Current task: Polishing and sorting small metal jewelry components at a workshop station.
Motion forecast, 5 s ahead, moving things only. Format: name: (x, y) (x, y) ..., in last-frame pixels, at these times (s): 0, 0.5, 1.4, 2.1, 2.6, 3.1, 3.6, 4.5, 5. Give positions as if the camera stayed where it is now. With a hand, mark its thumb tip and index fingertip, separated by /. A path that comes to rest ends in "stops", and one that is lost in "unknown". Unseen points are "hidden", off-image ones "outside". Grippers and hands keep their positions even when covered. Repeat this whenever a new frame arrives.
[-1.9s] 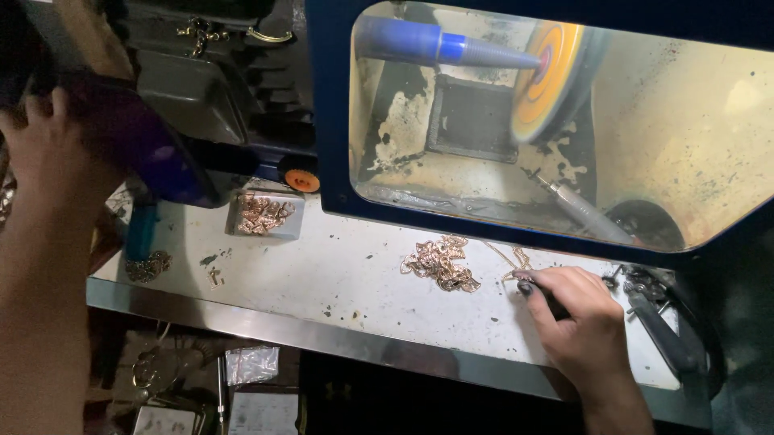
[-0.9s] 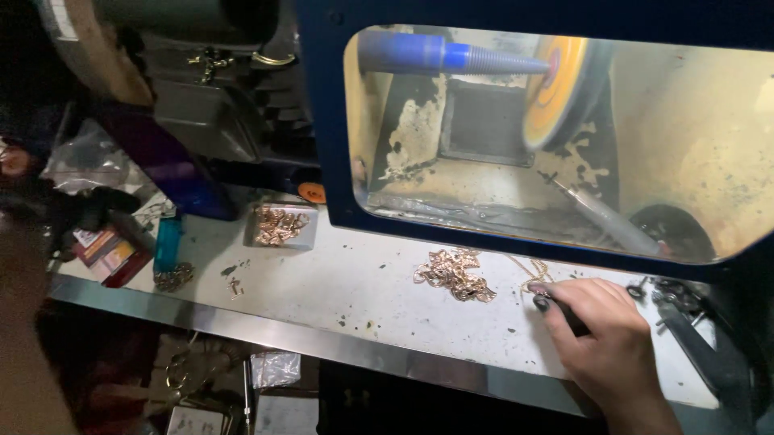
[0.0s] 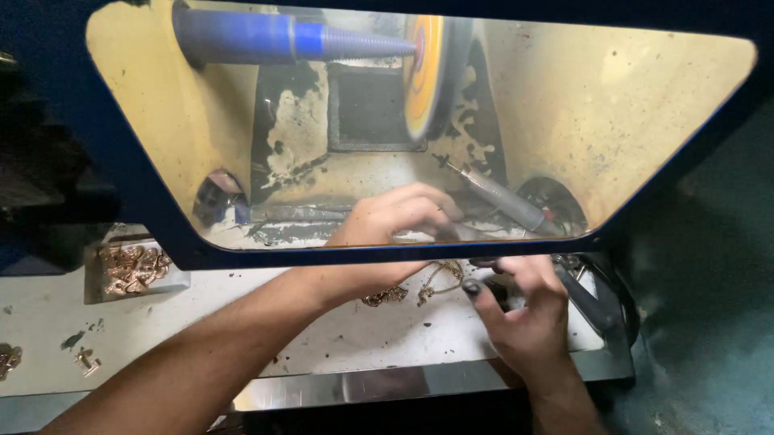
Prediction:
black tapered mandrel: (474, 236) (481, 237) hidden (433, 174) (433, 160) (428, 162) (435, 178) (435, 177) (444, 173)
thin metal chain: (440, 278) (440, 278) (440, 282) (419, 206) stops
left hand: (452, 251)/(450, 241) (440, 245)/(442, 236) (432, 260)/(430, 236) (413, 190)/(413, 171) (405, 178)/(410, 163) (398, 162)/(403, 153) (394, 175)/(407, 176) (403, 177)/(414, 171) (409, 168)/(413, 165)
right hand: (480, 282)/(490, 265) (495, 282)/(519, 262) (455, 296)/(475, 269) (422, 174)/(427, 149) (435, 182)/(434, 150) (419, 189)/(412, 185) (424, 200)/(414, 194) (419, 204)/(407, 177) (423, 192)/(421, 189)

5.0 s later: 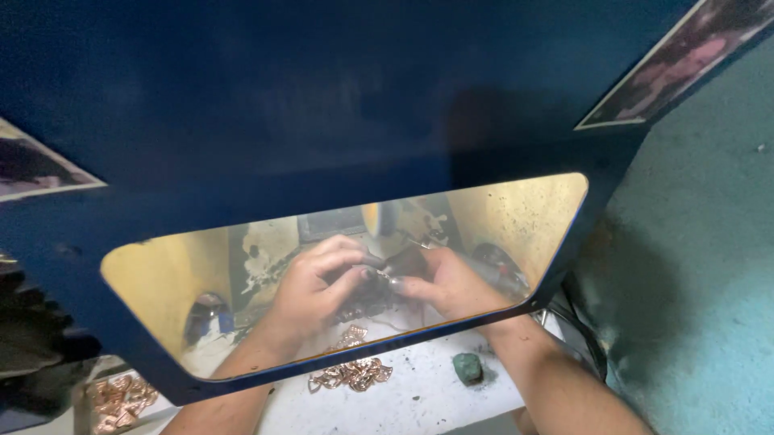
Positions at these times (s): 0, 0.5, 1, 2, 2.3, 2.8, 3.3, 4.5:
black tapered mandrel: (402, 265) (396, 253) (397, 251) hidden hidden (411, 238) (411, 233) (415, 273)
thin metal chain: (385, 296) (393, 290) (396, 289) (401, 305) (402, 310) (401, 307) (403, 306) (389, 300)
left hand: (370, 268)/(374, 264) (370, 243)/(378, 231) (354, 249)/(360, 221) (369, 241)/(374, 232) (365, 238)/(368, 228) (372, 235)/(377, 225) (366, 231)/(375, 223) (360, 261)/(374, 261)
right hand: (387, 284)/(385, 279) (374, 264)/(376, 271) (385, 274)/(384, 268) (400, 250)/(394, 245) (400, 253)/(391, 238) (397, 246)/(405, 259) (385, 237)/(385, 242) (397, 293)/(407, 288)

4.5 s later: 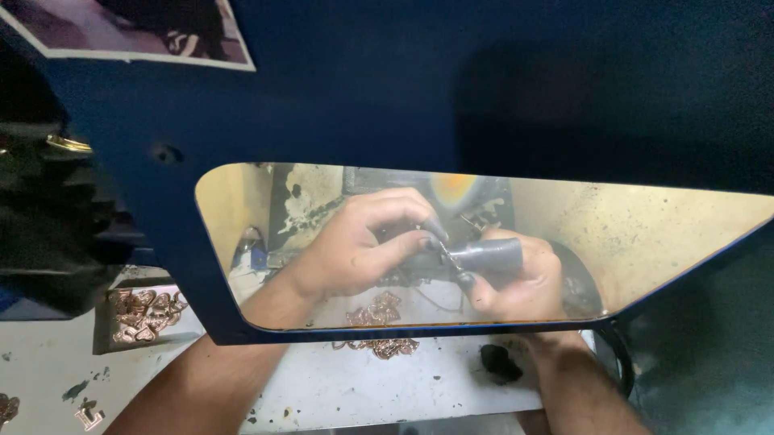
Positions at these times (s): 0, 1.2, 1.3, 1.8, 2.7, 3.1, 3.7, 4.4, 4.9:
black tapered mandrel: (486, 256) (470, 227) (471, 219) (475, 215) (475, 213) (482, 245) (462, 219) (479, 219) (476, 214)
thin metal chain: (450, 278) (448, 269) (448, 274) (444, 280) (444, 281) (453, 268) (427, 241) (446, 277) (445, 277)
left hand: (432, 231)/(448, 233) (429, 213)/(436, 211) (431, 207)/(437, 203) (430, 199)/(436, 194) (427, 197)/(432, 190) (438, 234)/(447, 228) (423, 200)/(420, 188) (433, 219)/(448, 205) (435, 217)/(444, 212)
right hand: (454, 272)/(465, 268) (458, 231)/(465, 259) (461, 224)/(471, 253) (459, 213)/(465, 247) (456, 212)/(462, 243) (459, 256)/(456, 245) (443, 216)/(471, 244) (463, 228)/(478, 253) (461, 217)/(464, 242)

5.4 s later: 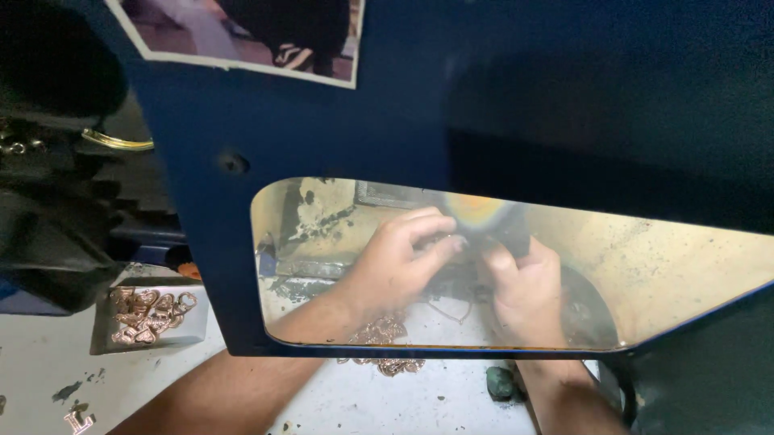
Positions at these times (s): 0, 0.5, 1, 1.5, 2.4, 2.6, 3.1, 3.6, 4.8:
black tapered mandrel: (503, 236) (503, 235) (497, 228) (511, 285) (494, 276) (494, 271) (503, 248) (504, 237) (503, 233)
thin metal chain: (463, 296) (464, 296) (463, 293) (473, 291) (464, 290) (465, 290) (478, 264) (457, 280) (468, 300)
green polishing compound lump: (501, 384) (501, 384) (501, 384) (501, 384) (501, 384) (501, 384) (501, 384) (504, 386) (432, 219)
left hand: (460, 236)/(465, 230) (460, 232)/(463, 223) (455, 230)/(456, 216) (465, 283)/(491, 257) (455, 266)/(462, 262) (455, 261)/(465, 251) (479, 344)/(445, 303) (490, 382)/(470, 380) (491, 257)/(458, 236)
right hand: (475, 233)/(478, 250) (476, 230)/(473, 241) (478, 229)/(477, 244) (487, 290)/(491, 288) (475, 283)/(464, 278) (471, 283)/(466, 279) (490, 263)/(482, 256) (486, 243)/(476, 241) (478, 237)/(478, 243)

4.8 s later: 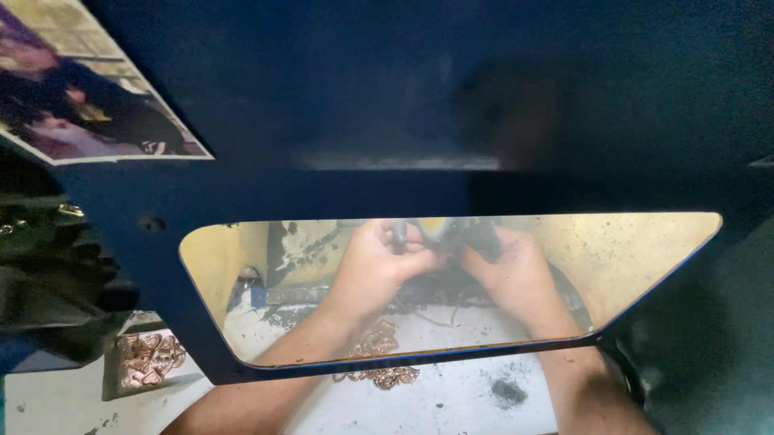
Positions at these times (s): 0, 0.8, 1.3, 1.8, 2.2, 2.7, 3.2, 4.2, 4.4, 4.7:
black tapered mandrel: (474, 237) (471, 244) (467, 236) (467, 233) (466, 233) (465, 243) (465, 231) (460, 229) (476, 261) (477, 266)
thin metal chain: (450, 306) (447, 305) (443, 303) (440, 305) (440, 307) (438, 302) (438, 308) (434, 308) (442, 295) (443, 297)
green polishing compound lump: (400, 233) (385, 249) (390, 250) hidden hidden hidden hidden hidden hidden hidden
left hand: (455, 261)/(424, 246) (415, 267)/(410, 238) (429, 248)/(426, 241) (427, 244)/(421, 237) (425, 243)/(417, 241) (432, 255)/(425, 248) (431, 246)/(421, 240) (425, 247)/(415, 243) (436, 274)/(424, 274) (436, 281)/(425, 279)
right hand: (449, 244)/(453, 249) (454, 255)/(451, 260) (457, 243)/(468, 263) (454, 240)/(469, 257) (455, 243)/(460, 253) (456, 249)/(465, 265) (453, 236)/(471, 252) (451, 250)/(457, 264) (460, 271)/(464, 269) (465, 277)/(466, 273)

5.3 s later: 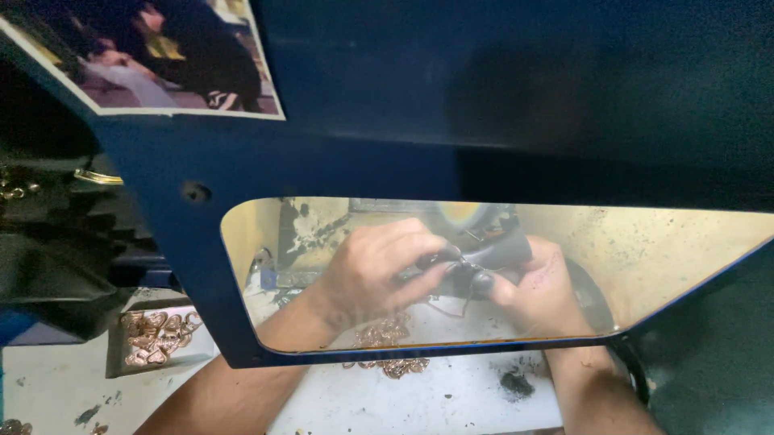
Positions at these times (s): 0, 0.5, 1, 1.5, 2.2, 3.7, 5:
black tapered mandrel: (495, 255) (489, 256) (495, 226) (490, 225) (489, 221) (504, 263) (487, 242)
left hand: (456, 264)/(454, 250) (447, 258)/(450, 243) (456, 235)/(445, 230) (447, 230)/(441, 224) (448, 234)/(442, 230) (454, 272)/(460, 256) (444, 235)/(452, 222)
right hand: (470, 275)/(471, 258) (464, 263)/(462, 256) (485, 232)/(496, 260) (477, 222)/(490, 255) (480, 226)/(487, 256) (489, 279)/(482, 268) (478, 244)/(476, 268)

